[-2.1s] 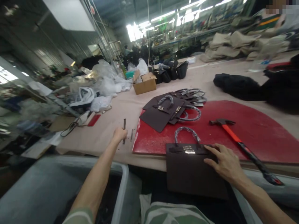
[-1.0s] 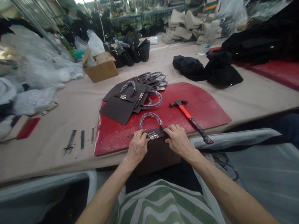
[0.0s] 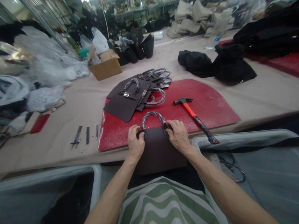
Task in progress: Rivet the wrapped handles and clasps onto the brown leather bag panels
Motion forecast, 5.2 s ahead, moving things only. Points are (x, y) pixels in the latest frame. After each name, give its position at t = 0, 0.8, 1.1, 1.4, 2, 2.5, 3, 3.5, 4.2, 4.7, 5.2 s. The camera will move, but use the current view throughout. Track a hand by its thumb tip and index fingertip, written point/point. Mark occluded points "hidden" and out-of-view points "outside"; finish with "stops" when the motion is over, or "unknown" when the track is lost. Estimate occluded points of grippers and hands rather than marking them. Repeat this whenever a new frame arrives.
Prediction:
brown leather bag panel with wrapped handle: (160, 151) (157, 144) (154, 144) (156, 143) (157, 143) (156, 147) (157, 146) (156, 146) (155, 146) (156, 147) (160, 149)
flat dark metal punch: (88, 136) (88, 136) (88, 136) (88, 136) (88, 133) (87, 126) (144, 130) (144, 133) (147, 134) (148, 135) (149, 132)
left hand: (142, 132)/(142, 128) (142, 137)/(144, 129) (139, 137)/(141, 130) (103, 132)/(105, 131) (91, 133)/(87, 134) (92, 128)/(91, 129) (147, 132)/(146, 129) (148, 134)/(149, 131) (150, 135)/(152, 132) stops
right hand: (169, 129)/(166, 124) (157, 140)/(155, 128) (157, 139)/(156, 128) (157, 136)/(157, 126) (156, 137)/(156, 126) (157, 139)/(156, 127) (158, 140)/(155, 127) (157, 139)/(155, 127) (157, 139)/(155, 127) (157, 140)/(156, 127) (186, 121)/(188, 114)

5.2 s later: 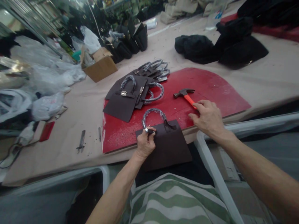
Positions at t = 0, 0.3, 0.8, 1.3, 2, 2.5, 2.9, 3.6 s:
claw hammer with orange and black handle: (198, 110) (196, 110) (194, 131) (194, 138) (195, 117) stops
right hand: (189, 114)/(190, 107) (191, 113)/(194, 111) (187, 131)/(197, 137) (186, 139)/(195, 143) (163, 136)/(159, 124) (163, 135)/(159, 124) (163, 135)/(159, 124) (166, 131)/(162, 122)

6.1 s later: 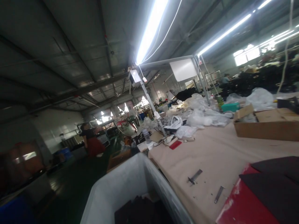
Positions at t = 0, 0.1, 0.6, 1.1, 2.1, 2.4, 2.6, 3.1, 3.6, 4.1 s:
thin round metal punch: (219, 194) (219, 194) (219, 194) (219, 194) outside outside hidden hidden hidden hidden

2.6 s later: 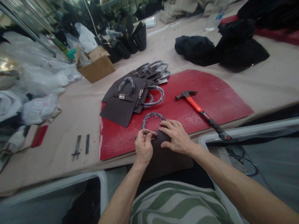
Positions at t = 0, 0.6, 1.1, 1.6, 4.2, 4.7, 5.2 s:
claw hammer with orange and black handle: (201, 111) (201, 111) (201, 113) (206, 115) hidden hidden (196, 112)
thin round metal punch: (149, 133) (153, 134) (154, 134) (156, 137) hidden hidden (98, 138)
left hand: (150, 132)/(151, 133) (153, 135)/(156, 135) (155, 135)/(158, 135) (157, 137)/(160, 136) unknown
right hand: (161, 145)/(158, 129) (162, 144)/(158, 130) (207, 118)/(206, 116) (196, 116)/(203, 120) unknown

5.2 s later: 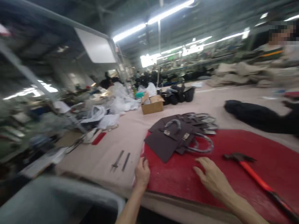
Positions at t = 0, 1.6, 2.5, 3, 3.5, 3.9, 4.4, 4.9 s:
brown leather bag panel with wrapped handle: (162, 143) (208, 179) outside outside (213, 222) outside (212, 217) (207, 215)
thin round metal punch: (143, 162) (148, 159) (148, 160) (147, 160) (146, 161) (140, 159) (126, 159) (130, 163)
left hand: (147, 160)/(149, 158) (147, 162)/(148, 159) (148, 163)/(149, 160) (148, 163)/(148, 160) (148, 164)/(148, 161) (144, 161)/(143, 159) (127, 158)/(128, 157) (121, 156)/(120, 157)
right hand: (197, 165)/(195, 161) (199, 140)/(203, 138) (191, 193)/(192, 177) (190, 214)/(191, 179) (189, 206)/(190, 178) (189, 203)/(189, 178) (188, 198)/(187, 171) (188, 201)/(186, 171)

